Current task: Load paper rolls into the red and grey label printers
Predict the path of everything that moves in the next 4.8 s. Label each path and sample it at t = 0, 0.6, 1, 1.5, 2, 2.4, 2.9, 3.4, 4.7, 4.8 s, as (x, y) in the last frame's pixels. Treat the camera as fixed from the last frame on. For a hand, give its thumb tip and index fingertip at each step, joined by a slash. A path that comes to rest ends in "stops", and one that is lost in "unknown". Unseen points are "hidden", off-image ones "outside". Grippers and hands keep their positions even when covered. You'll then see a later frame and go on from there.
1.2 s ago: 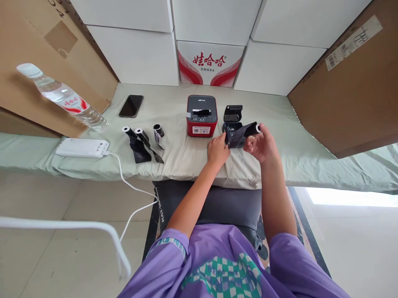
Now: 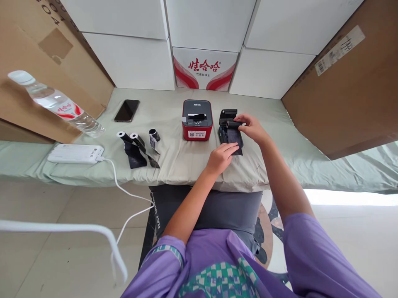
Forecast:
small grey label printer: (229, 129) (229, 129) (229, 132) (228, 138) (228, 138) (224, 140) (227, 138) stops
black paper roll with narrow strip: hidden hidden hidden hidden hidden hidden (198, 119) (196, 117) (170, 134) (171, 140)
left hand: (227, 152)/(240, 148) (232, 149)/(239, 146) (234, 150)/(240, 147) (219, 141)/(223, 141) (187, 119)/(183, 116) (184, 119)/(179, 115) (185, 119)/(180, 116) (183, 118)/(181, 119) (210, 139)/(213, 138) (209, 139)/(213, 140)
right hand: (239, 130)/(234, 122) (231, 130)/(229, 129) (232, 121)/(229, 119) (225, 130)/(226, 136) (223, 131)/(225, 137) (218, 131)/(217, 130) (207, 110)/(199, 111) (199, 119)/(196, 116) (162, 129)/(161, 128) (164, 134)/(162, 135)

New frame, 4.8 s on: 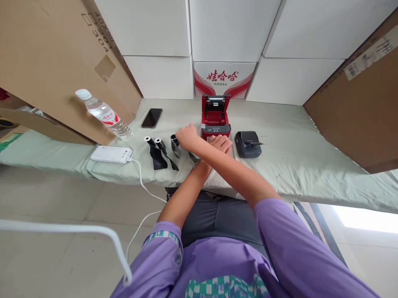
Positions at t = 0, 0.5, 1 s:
left hand: (226, 146)/(229, 146) (230, 149)/(233, 151) (237, 154)/(239, 157)
right hand: (183, 139)/(181, 140) (182, 127)/(183, 127) (187, 127)/(181, 126)

